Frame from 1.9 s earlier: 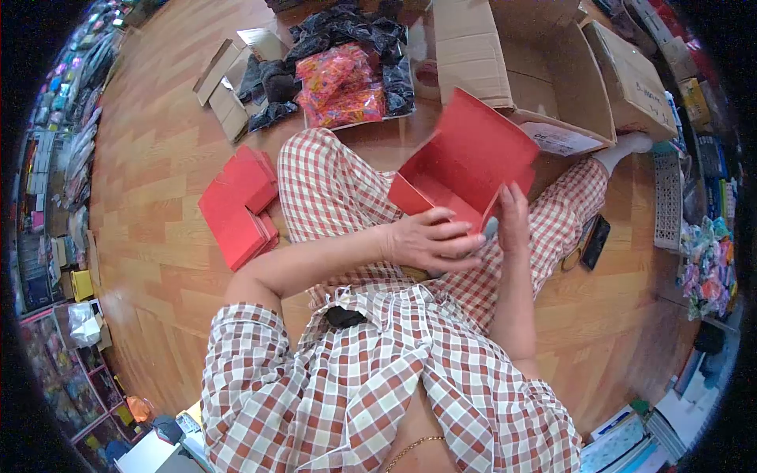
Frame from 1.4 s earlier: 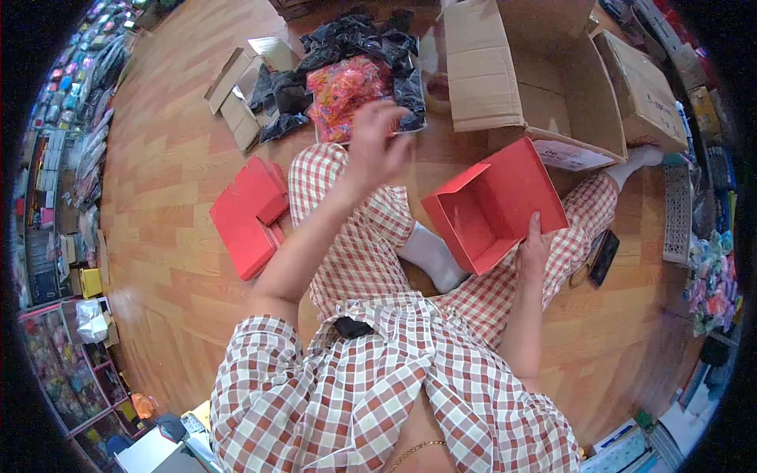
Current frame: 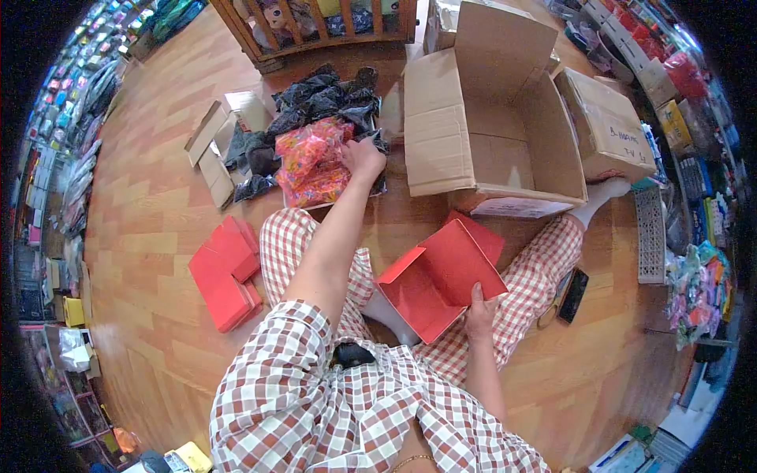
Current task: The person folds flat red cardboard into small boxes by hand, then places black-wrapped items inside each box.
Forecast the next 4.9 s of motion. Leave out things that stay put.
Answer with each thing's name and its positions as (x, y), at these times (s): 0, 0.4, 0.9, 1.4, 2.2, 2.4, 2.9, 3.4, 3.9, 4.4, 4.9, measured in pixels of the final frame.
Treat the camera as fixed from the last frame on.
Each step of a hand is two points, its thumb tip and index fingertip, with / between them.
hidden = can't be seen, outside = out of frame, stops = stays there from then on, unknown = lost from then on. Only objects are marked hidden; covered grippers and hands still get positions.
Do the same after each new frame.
red cardboard box: (435, 284) (437, 277) (438, 259) (430, 271) (429, 283) (427, 282) (430, 281) (472, 261) (522, 274) (439, 251) (433, 255)
black plastic-wrapped packet: (374, 160) (358, 185) (391, 273) (434, 266) (436, 313) (434, 311) (424, 305) (456, 281) (505, 288) (427, 275) (429, 273)
left hand: (375, 153)/(371, 145) (354, 162)/(353, 159) (403, 244)/(404, 238) (423, 277)/(433, 267) (412, 323)/(418, 317) (409, 328)/(407, 321) (394, 316)/(406, 303) (428, 257)/(423, 227) (448, 257)/(468, 220) (389, 253)/(392, 228) (411, 264)/(405, 229)
right hand: (476, 284)/(479, 270) (474, 276)/(477, 267) (455, 261)/(449, 260) (460, 259)/(452, 259) (462, 268)/(452, 266) (459, 268)/(449, 265) (461, 265)/(450, 263) (514, 245)/(508, 242) (572, 267)/(559, 258) (479, 224)/(468, 220) (457, 284)/(476, 249)

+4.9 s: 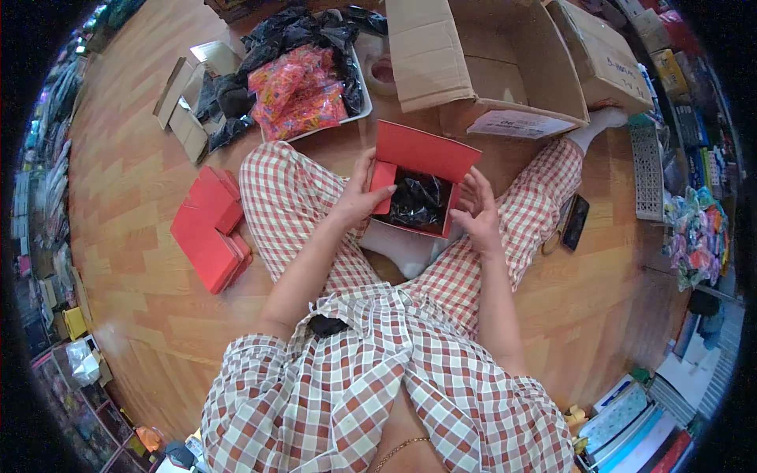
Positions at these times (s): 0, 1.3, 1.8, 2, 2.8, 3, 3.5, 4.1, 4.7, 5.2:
red cardboard box: (420, 177) (421, 187) (422, 186) (422, 185) (420, 188) (419, 188) (420, 189) (419, 190) (485, 157) (495, 154)
left hand: (394, 190)/(384, 149) (386, 216)/(393, 174) (380, 209)/(393, 185) (383, 208)/(393, 185) (376, 208)/(391, 188) (372, 209)/(390, 187) (374, 218)/(397, 196) (381, 201)/(372, 163) (444, 134)/(450, 136) (225, 192)/(192, 180)
right hand: (451, 211)/(471, 169) (441, 221)/(442, 193) unknown

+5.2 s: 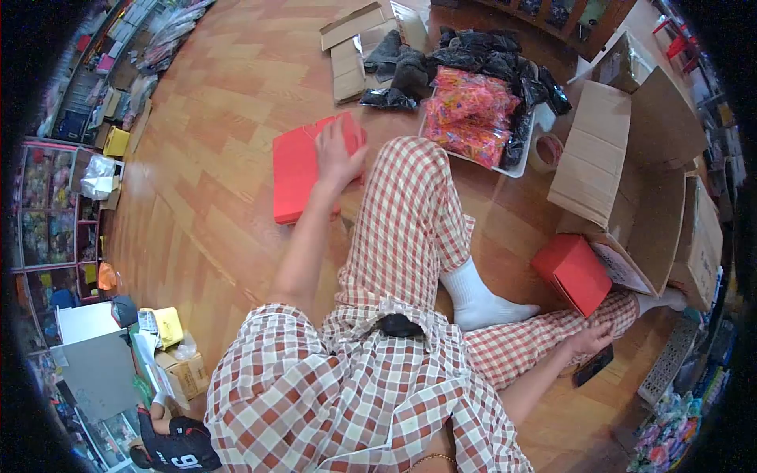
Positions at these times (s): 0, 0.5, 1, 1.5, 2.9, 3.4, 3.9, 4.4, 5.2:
red cardboard box: (307, 163) (314, 161) (325, 97) (545, 226) (555, 268) (530, 277) (529, 270) (519, 266) (512, 279)
left hand: (362, 147)/(342, 115) (343, 177)/(342, 143) (264, 88)/(280, 87) (482, 164)/(489, 146) (518, 229)/(533, 220) (509, 237)/(517, 221) (483, 233)/(506, 210) (508, 245)/(512, 210) (489, 255)/(514, 237)
right hand: (608, 322)/(611, 321) (605, 330)/(609, 326) (613, 331)/(617, 325) (584, 283)/(584, 262) (598, 328)/(594, 274) (588, 318)/(582, 269) (555, 295)/(569, 271) (538, 294)/(556, 272) (540, 309)/(550, 287)

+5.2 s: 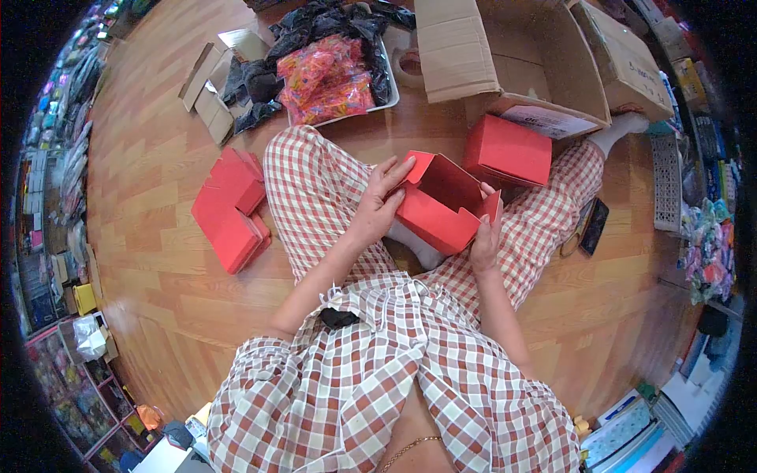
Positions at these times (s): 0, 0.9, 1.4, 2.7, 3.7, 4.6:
red cardboard box: (442, 201) (435, 204) (435, 202) (436, 201) (437, 203) (444, 186)
left hand: (402, 193)/(413, 161) (397, 193)/(416, 171) (400, 191)/(422, 167) (422, 192)/(426, 159) (410, 175)/(416, 162) (408, 169)/(415, 155)
right hand: (486, 214)/(488, 186) (450, 232)/(485, 196) (457, 238)/(471, 196) (443, 206)/(462, 182) (444, 202)/(463, 179) (463, 198)/(477, 178)

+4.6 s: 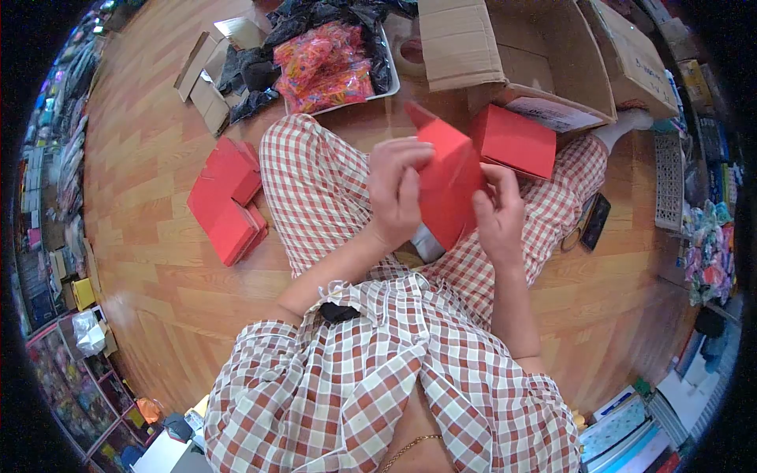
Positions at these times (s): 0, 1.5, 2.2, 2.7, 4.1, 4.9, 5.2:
red cardboard box: (447, 177) (421, 157) (411, 152) (406, 152) (408, 153) (413, 158) (415, 153)
black plastic-wrapped packet: hidden (270, 17) outside outside (436, 157) (434, 163) (435, 165)
left hand: (411, 160)/(419, 145) (391, 127)/(386, 126) (281, 6)/outside outside (417, 178)/(399, 168) (415, 174)/(406, 170) (433, 171)/(426, 149)
right hand: (466, 190)/(480, 170) (444, 181)/(467, 149) (438, 179)/(453, 162) (433, 178)/(446, 159) (436, 186)/(460, 172) (435, 184)/(454, 169) (436, 181)/(454, 172)

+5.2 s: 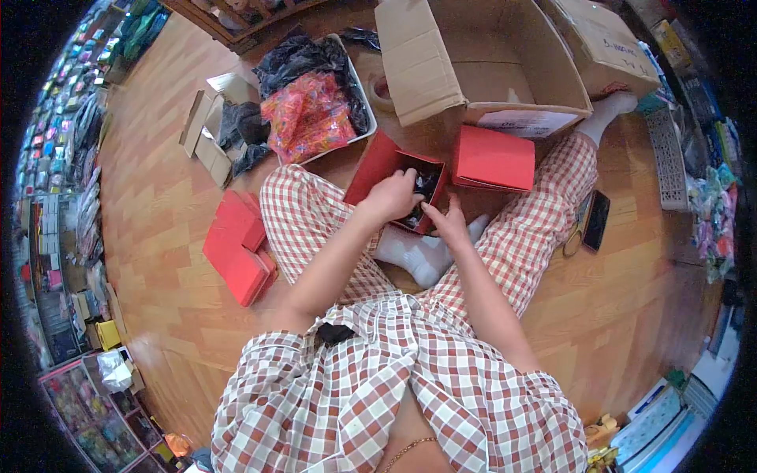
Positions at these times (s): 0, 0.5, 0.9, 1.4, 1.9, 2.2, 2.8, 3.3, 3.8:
red cardboard box: (400, 183) (409, 186) (414, 184) (420, 182) (424, 179) (424, 177) (410, 172) (403, 168) (407, 161)
left hand: (418, 198)/(408, 179) (411, 213)/(417, 186) (395, 209)/(381, 155) (403, 200)/(400, 170) (427, 213)/(419, 174) (430, 214)/(423, 174) (417, 209)/(413, 169) (410, 203)/(410, 166) (390, 186)/(407, 157)
right hand: (422, 207)/(440, 195) (422, 206)/(436, 192) (423, 208)/(450, 191) (417, 210)/(428, 169) (429, 202)/(439, 178) (429, 204)/(443, 177) (424, 211)/(439, 182) (417, 214)/(420, 192) (412, 200)/(418, 183)

